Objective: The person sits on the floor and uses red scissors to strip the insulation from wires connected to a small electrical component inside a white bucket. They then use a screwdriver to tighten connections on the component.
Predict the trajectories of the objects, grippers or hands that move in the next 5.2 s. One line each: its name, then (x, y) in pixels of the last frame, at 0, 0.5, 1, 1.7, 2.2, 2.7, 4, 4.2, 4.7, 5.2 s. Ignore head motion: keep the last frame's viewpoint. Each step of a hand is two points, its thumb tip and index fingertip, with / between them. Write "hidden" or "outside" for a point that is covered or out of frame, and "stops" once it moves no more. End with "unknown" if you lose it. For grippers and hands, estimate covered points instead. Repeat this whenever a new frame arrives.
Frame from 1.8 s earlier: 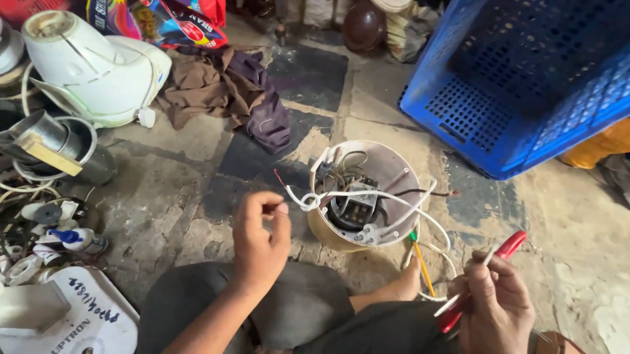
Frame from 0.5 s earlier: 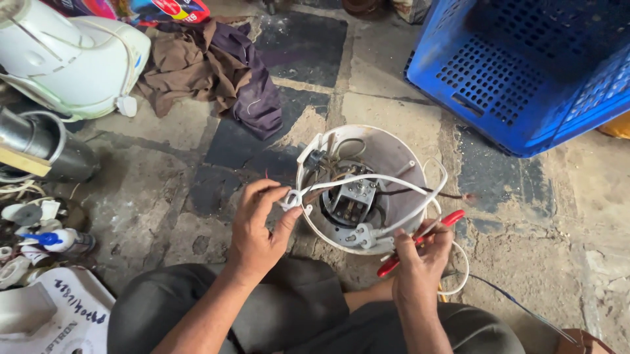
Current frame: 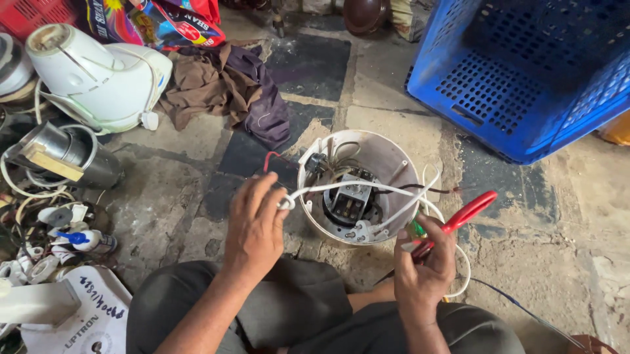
red-handled scissors: (433, 239) (430, 229) (436, 224) (464, 223) (437, 344) (453, 331) (486, 317) (492, 319) (523, 244) (439, 149)
white power cord with plug: (389, 188) (399, 178) (407, 172) (427, 174) (368, 303) (378, 285) (411, 291) (411, 295) (406, 286) (406, 286)
white bucket-like housing with motor and wires: (358, 188) (358, 188) (358, 188) (358, 188) (358, 188) (358, 188) (358, 188) (358, 188) (375, 170) (377, 173)
left hand: (285, 210)/(282, 190) (302, 190)/(294, 163) (349, 207)/(354, 200) (399, 193)/(408, 192) (361, 198)/(377, 195) (457, 181)/(462, 152) (417, 204)/(427, 204) (396, 177)/(417, 174) (400, 160)/(399, 154) (394, 163)/(384, 145)
right hand: (402, 235)/(422, 221) (399, 226)/(426, 195) (402, 223)/(433, 189) (444, 212)/(481, 179) outside outside/(419, 325) (485, 296)/(476, 277) (497, 291)/(485, 272) (488, 225)/(488, 211) (405, 170)/(419, 145)

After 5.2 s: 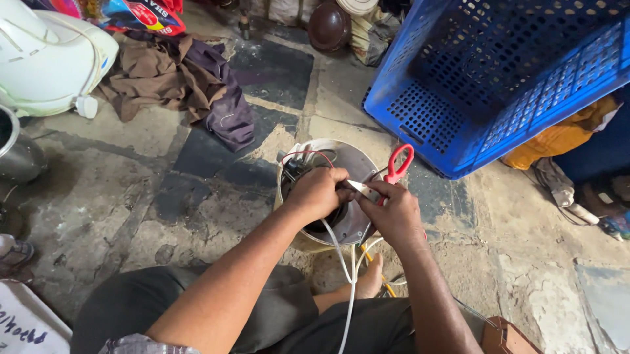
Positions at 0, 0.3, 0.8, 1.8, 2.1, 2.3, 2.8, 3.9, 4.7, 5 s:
red-handled scissors: (382, 189) (386, 188) (403, 190) (389, 188) (378, 184) (382, 186) (468, 313) (430, 342) (449, 252) (398, 174)
white bucket-like housing with motor and wires: (329, 194) (327, 193) (329, 193) (328, 191) (328, 191) (329, 192) (333, 194) (342, 198) (345, 197) (340, 194)
left hand: (354, 196)/(347, 183) (347, 196)/(347, 189) (350, 194)/(347, 189) (353, 194)/(342, 189) (355, 196)/(345, 190) (348, 191)/(347, 187) (339, 191)/(353, 171) (359, 197)/(360, 194) (364, 202)/(360, 202) (358, 199)/(360, 196)
right hand: (361, 201)/(369, 184) (364, 196)/(373, 183) (376, 191)/(388, 179) (361, 193)/(377, 178) (359, 196)/(365, 183) (361, 193)/(369, 184) (525, 316)/(489, 270) outside (419, 287)/(437, 277) (393, 214)/(413, 199)

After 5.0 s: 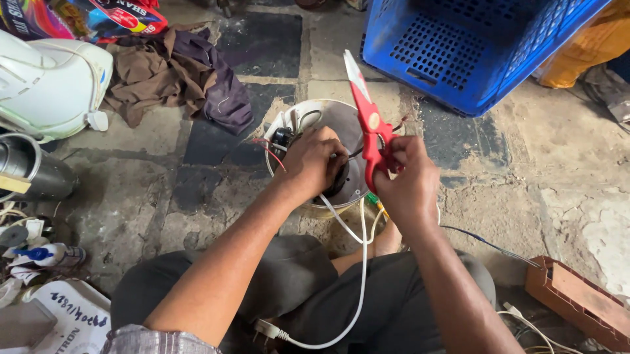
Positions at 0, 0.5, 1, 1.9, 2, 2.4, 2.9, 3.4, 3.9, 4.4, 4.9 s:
red-handled scissors: (373, 124) (368, 114) (340, 113) (353, 310) stops
left hand: (340, 158)/(341, 155) (339, 153)/(336, 149) (335, 151)/(332, 138) (334, 153)/(331, 152) (335, 153)/(332, 152) (332, 152)/(329, 147) (335, 165)/(356, 140) (328, 155)/(333, 150) (330, 153)/(327, 145) (330, 151)/(325, 145) (330, 146)/(327, 143)
right hand: (375, 167)/(394, 147) (376, 147)/(391, 128) (356, 150)/(366, 130) (374, 268)/(373, 260) (372, 199)/(371, 188) (346, 165)/(347, 155) (349, 162)/(351, 155) (354, 160)/(357, 154) (347, 161)/(344, 142) (352, 152)/(354, 141) (345, 155)/(347, 139)

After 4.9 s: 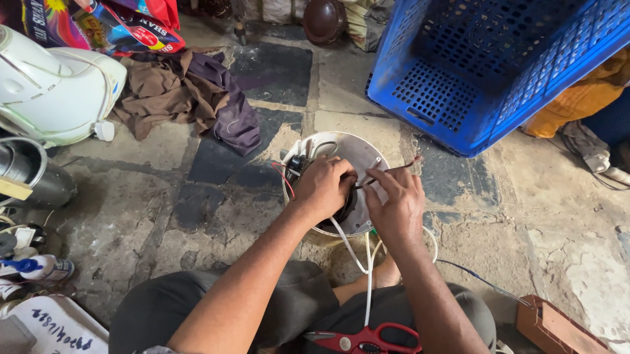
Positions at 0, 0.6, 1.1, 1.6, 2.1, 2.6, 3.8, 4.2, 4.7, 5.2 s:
red-handled scissors: (361, 341) (361, 341) (361, 341) (361, 341) (361, 341) (361, 341) (373, 270) (356, 233) (350, 227) (477, 300)
left hand: (353, 178)/(349, 175) (353, 180)/(351, 172) (352, 182)/(352, 177) (351, 180)/(351, 175) (340, 181)/(353, 177) (353, 177)/(345, 177) (347, 179)/(344, 182) (347, 184)/(343, 183) (347, 184)/(340, 183) (335, 242)/(336, 222)
right hand: (367, 188)/(370, 173) (362, 180)/(366, 170) (364, 190)/(366, 176) (366, 189)/(367, 181) (366, 191)/(367, 183) (373, 191)/(372, 181) (402, 296)/(377, 276) (374, 235)/(348, 275) (362, 229)/(345, 265) (446, 319)/(467, 293)

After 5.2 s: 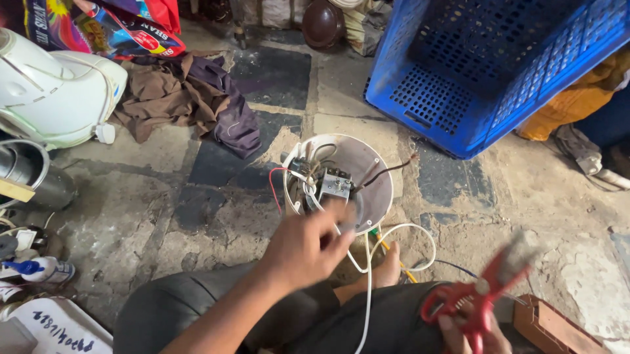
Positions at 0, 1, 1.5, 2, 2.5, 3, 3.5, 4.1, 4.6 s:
red-handled scissors: (480, 293) (434, 347) (434, 347) (434, 347) outside (460, 349) (432, 203) (389, 186) (386, 186)
left hand: (345, 238)/(345, 218) (357, 192)/(357, 187) (358, 189)/(362, 177) (364, 186)/(363, 183) (364, 195)/(360, 187) (358, 194)/(357, 192) (358, 195)/(358, 192) (361, 195)/(356, 185) (358, 192)/(354, 183)
right hand: (451, 312)/(470, 287) (381, 209)/(384, 191) (372, 194)/(372, 186) (451, 292)/(455, 281) outside outside/(448, 335) (404, 212)/(411, 197) (365, 199)/(375, 187) (360, 199)/(375, 182)

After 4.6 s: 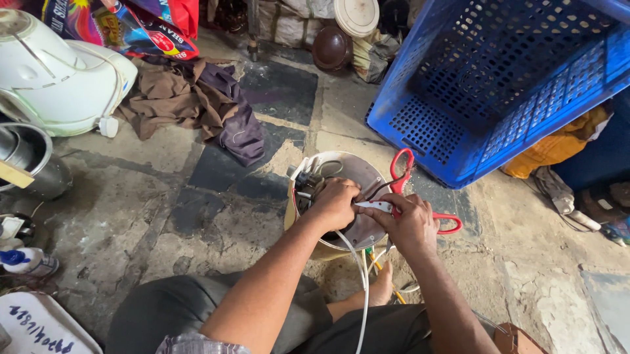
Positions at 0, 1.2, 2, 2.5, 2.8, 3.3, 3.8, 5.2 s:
red-handled scissors: (396, 206) (421, 209) (393, 209) (409, 180) (405, 183) (452, 224) (453, 266) (456, 257)
right hand: (368, 217)/(383, 202) (393, 220)/(403, 210) (389, 234)/(377, 209) (381, 212)/(389, 176) (379, 211)/(388, 186) (451, 222)/(444, 215) (455, 253)/(460, 246) (480, 243)/(485, 220)

